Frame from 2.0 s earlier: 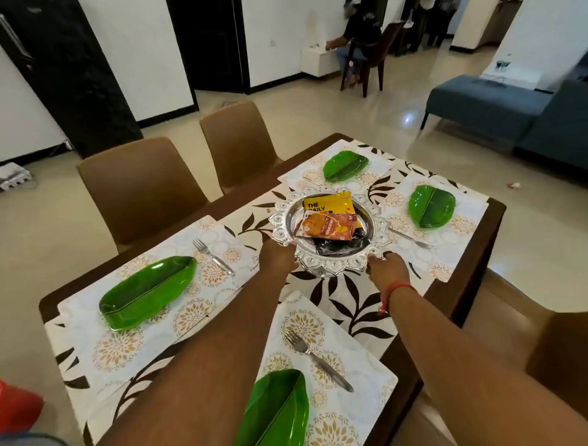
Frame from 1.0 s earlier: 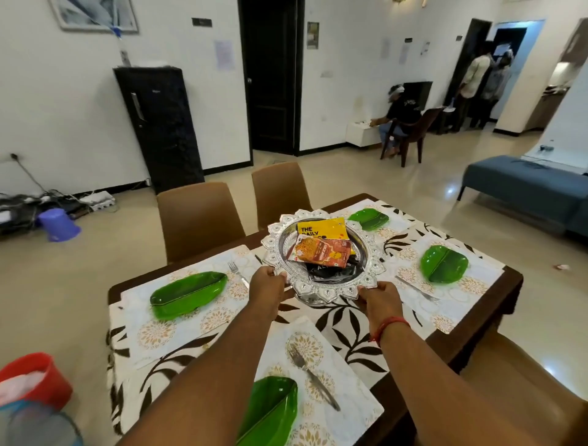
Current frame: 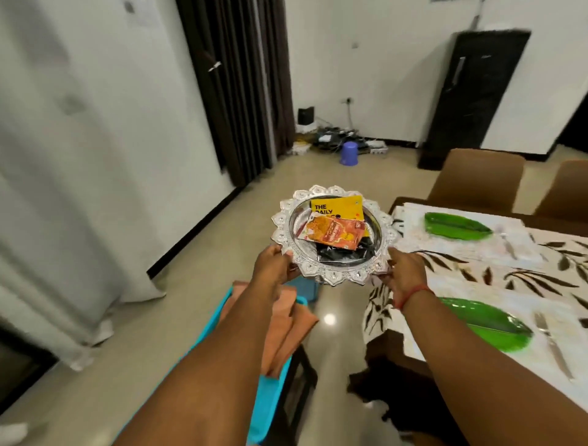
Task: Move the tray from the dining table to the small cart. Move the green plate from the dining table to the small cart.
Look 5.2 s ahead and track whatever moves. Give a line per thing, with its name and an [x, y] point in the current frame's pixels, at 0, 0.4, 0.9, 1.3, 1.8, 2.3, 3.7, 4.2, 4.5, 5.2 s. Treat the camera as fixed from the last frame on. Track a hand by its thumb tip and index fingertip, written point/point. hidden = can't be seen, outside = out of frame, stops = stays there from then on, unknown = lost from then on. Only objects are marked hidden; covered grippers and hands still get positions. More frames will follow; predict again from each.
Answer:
silver tray with snack packets: [334, 234] [245, 286] [221, 353] [227, 382] [231, 393] [234, 395] [231, 346] [231, 346] hidden hidden
green leaf-shaped plate: [484, 324] [484, 324] [484, 324] [484, 324] [484, 324] [484, 324] [484, 324] [484, 324] [484, 324] [471, 339]
left hand: [290, 253]/[292, 249] [170, 317]/[172, 316] [147, 388]/[146, 386] [162, 418]/[161, 408] [171, 426]/[171, 416] [173, 409]/[167, 415] [376, 383]/[384, 340] [459, 372]/[453, 334] [456, 336]/[449, 310] [445, 306]/[448, 306]
right hand: [387, 250]/[385, 253] [270, 304]/[268, 301] [238, 351]/[237, 343] [254, 376]/[256, 368] [258, 381]/[263, 375] [260, 380]/[270, 374] [397, 397]/[443, 386] [487, 391]/[523, 382] [489, 358]/[519, 359] [490, 340]/[505, 354]

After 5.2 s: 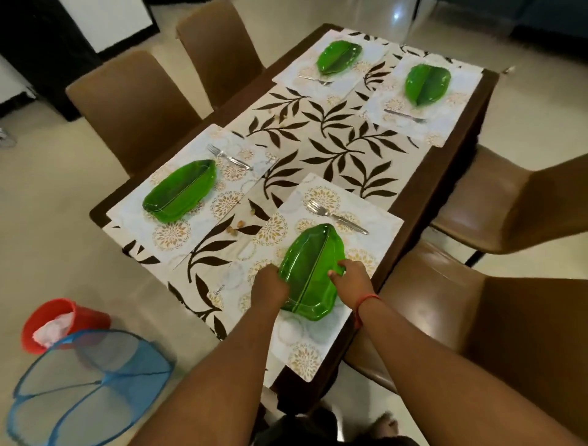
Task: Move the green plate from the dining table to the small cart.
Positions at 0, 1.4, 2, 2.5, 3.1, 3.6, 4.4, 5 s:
green leaf-shaped plate: [311, 271] outside outside outside outside outside [464, 12] [434, 69]
left hand: [278, 284]/[279, 278] outside outside outside outside outside [476, 17]/[483, 13] [457, 69]/[457, 73]
right hand: [330, 272]/[340, 263] outside outside outside outside outside [472, 8]/[458, 8] [430, 56]/[415, 63]

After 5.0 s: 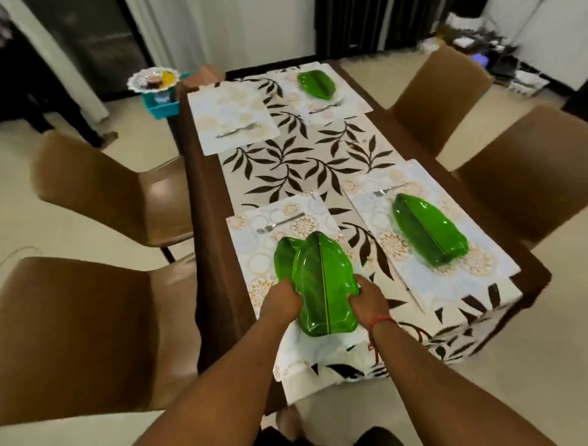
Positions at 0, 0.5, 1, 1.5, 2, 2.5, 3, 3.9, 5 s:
green leaf-shaped plate: [324, 285] [309, 277] [315, 267] [371, 241] [417, 219] [427, 222] [428, 224] [514, 226] outside
left hand: [296, 294]/[293, 294] [289, 295]/[283, 294] [292, 283]/[289, 281] [352, 249]/[346, 250] [402, 229]/[395, 230] [417, 232]/[415, 235] [418, 234]/[418, 238] [491, 223]/[492, 224] outside
right hand: [352, 298]/[353, 277] [337, 276]/[329, 261] [348, 270]/[335, 262] [403, 247]/[391, 231] [444, 221]/[434, 208] [452, 221]/[443, 214] [454, 226]/[442, 213] [546, 245]/[535, 233] outside

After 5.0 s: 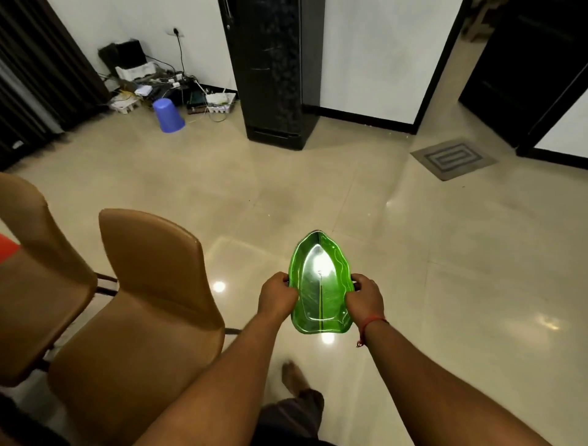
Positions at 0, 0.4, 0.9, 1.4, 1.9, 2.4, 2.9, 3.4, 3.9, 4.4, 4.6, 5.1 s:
green leaf-shaped plate: [320, 283] [300, 200] [250, 138] [180, 121] [107, 113] [37, 118] outside outside outside outside outside outside
left hand: [292, 291]/[295, 285] [275, 204]/[278, 202] [233, 145]/[234, 145] [165, 129]/[167, 129] [95, 124]/[96, 125] [27, 127]/[29, 130] outside outside outside outside outside outside
right hand: [353, 299]/[343, 280] [326, 210]/[320, 198] [272, 140]/[265, 136] [200, 118]/[192, 116] [124, 107]/[114, 103] [52, 110]/[43, 112] outside outside outside outside outside outside

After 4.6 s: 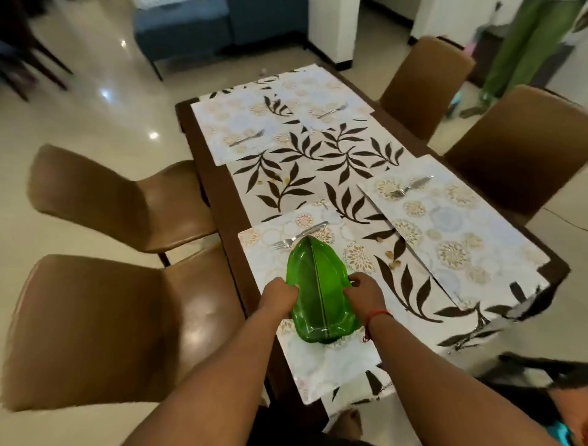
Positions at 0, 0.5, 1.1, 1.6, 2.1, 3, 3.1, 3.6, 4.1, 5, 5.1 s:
green leaf-shaped plate: [318, 289] [320, 291] [324, 293] [336, 289] [360, 366] outside outside hidden hidden outside outside
left hand: [296, 288]/[291, 294] [298, 298]/[298, 301] [303, 304]/[309, 300] [309, 290]/[309, 288] [346, 342]/[341, 337] outside outside outside unknown
right hand: [347, 293]/[348, 280] [345, 292]/[342, 283] [349, 290]/[349, 276] [364, 301]/[364, 286] [379, 405]/[391, 388] outside outside unknown

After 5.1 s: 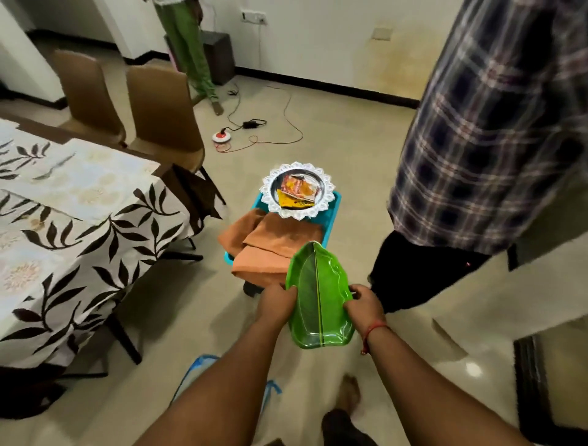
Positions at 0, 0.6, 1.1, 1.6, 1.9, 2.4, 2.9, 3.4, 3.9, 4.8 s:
green leaf-shaped plate: [319, 296] [299, 213] [293, 188] [288, 190] [286, 193] [283, 194] [283, 195] [284, 191] stops
left hand: [294, 290]/[292, 298] [281, 209]/[280, 213] [279, 186]/[281, 186] [285, 190]/[284, 192] [284, 193]/[283, 193] [280, 197]/[282, 200] [281, 198]/[284, 204] [271, 188]/[264, 192] [262, 178]/[245, 175] [358, 112]/[340, 110]
right hand: [348, 309]/[342, 293] [321, 214]/[315, 208] [311, 181]/[309, 179] [302, 178]/[300, 177] [299, 181]/[297, 179] [295, 185]/[295, 180] [295, 186]/[293, 180] [290, 181]/[291, 171] [267, 178]/[265, 168] [359, 109]/[358, 101]

